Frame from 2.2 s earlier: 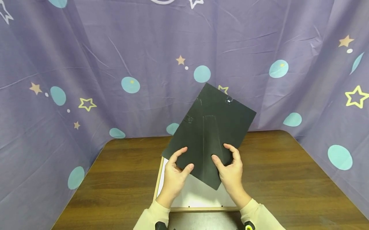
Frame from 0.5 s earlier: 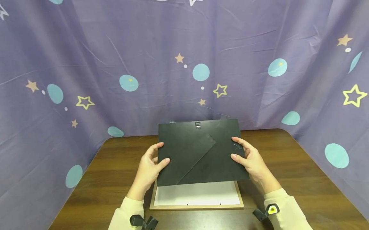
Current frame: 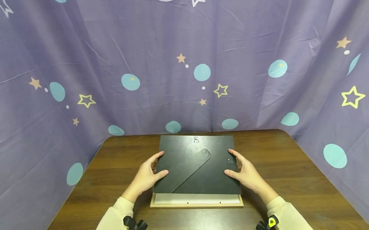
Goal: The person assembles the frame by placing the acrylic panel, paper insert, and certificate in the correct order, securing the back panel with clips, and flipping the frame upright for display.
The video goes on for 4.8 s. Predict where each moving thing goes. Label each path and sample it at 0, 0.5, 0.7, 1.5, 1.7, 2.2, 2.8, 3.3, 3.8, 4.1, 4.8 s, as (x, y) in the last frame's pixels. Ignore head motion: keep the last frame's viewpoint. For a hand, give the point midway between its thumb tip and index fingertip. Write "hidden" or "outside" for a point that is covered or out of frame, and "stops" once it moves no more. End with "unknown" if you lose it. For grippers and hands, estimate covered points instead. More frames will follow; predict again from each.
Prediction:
black back panel with stand: (197, 164) (196, 170) (196, 171) (196, 172) (196, 173) (196, 174) stops
light wooden picture frame: (197, 199) (197, 199) (197, 199) (197, 199) (197, 199) (197, 199) (197, 199) (197, 199) (197, 199) (197, 199) (199, 178)
left hand: (162, 162) (161, 169) (161, 170) (161, 171) (161, 172) (161, 172) (160, 175) stops
right hand: (222, 161) (220, 166) (220, 167) (221, 167) (221, 167) (220, 168) (221, 172) stops

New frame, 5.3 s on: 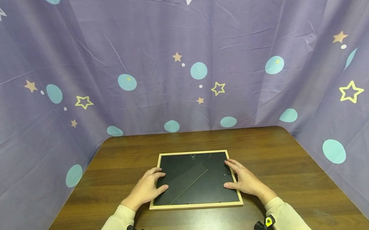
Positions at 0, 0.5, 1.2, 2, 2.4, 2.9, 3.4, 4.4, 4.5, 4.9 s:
left hand: (162, 180) (171, 185) (171, 184) (180, 194) (181, 196) unknown
right hand: (220, 173) (222, 175) (222, 174) (229, 177) (229, 180) (229, 179) (227, 179) (228, 177) (230, 172) (229, 171)

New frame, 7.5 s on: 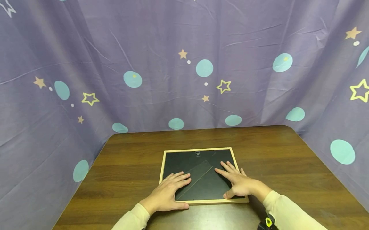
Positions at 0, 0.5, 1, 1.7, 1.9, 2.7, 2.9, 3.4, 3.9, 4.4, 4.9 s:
left hand: (186, 193) (186, 192) (178, 191) unknown
right hand: (214, 182) (216, 180) (215, 178) (188, 186) (185, 187) (185, 186) (184, 185) (184, 184) (183, 184) (184, 184) (191, 179)

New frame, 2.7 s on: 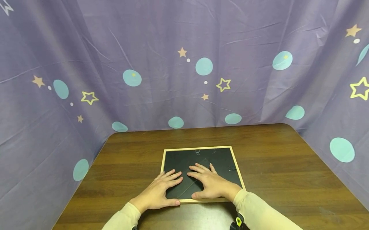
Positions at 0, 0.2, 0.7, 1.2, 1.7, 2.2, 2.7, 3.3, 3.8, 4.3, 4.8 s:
black back panel with stand: (200, 174) (200, 174) (200, 174) (200, 174) (200, 174) (200, 174) (200, 174) (200, 174) (200, 171) (201, 162) (201, 161)
light wooden picture frame: (200, 174) (200, 174) (200, 174) (200, 174) (200, 174) (200, 174) (200, 174) (200, 174) (200, 172) (201, 163) (201, 161)
left hand: (178, 190) (178, 190) (178, 190) (178, 190) (179, 189) (176, 188) (169, 186) (170, 189) (171, 187) (171, 181) (170, 178)
right hand: (185, 184) (184, 184) (184, 183) (183, 183) (184, 183) (191, 177) (220, 168) (223, 167) (223, 168) (229, 159) (231, 159)

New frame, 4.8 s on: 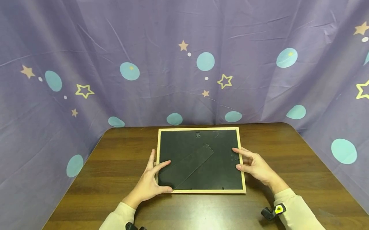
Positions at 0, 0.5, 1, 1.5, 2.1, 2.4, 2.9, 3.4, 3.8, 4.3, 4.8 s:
black back panel with stand: (200, 160) (203, 163) (205, 163) (208, 160) (211, 160) (210, 161) (206, 157) (203, 143) (201, 145) (199, 148) (199, 149)
light wooden picture frame: (200, 160) (203, 163) (205, 163) (208, 160) (211, 160) (210, 161) (206, 157) (203, 142) (201, 144) (199, 147) (199, 147)
left hand: (168, 177) (169, 175) (171, 178) (172, 174) (173, 175) (171, 176) (168, 172) (167, 168) (172, 176) (172, 182) (171, 183)
right hand: (230, 158) (227, 162) (229, 162) (231, 159) (246, 138) (245, 137) (233, 135) (227, 132) (226, 141) (222, 149) (221, 151)

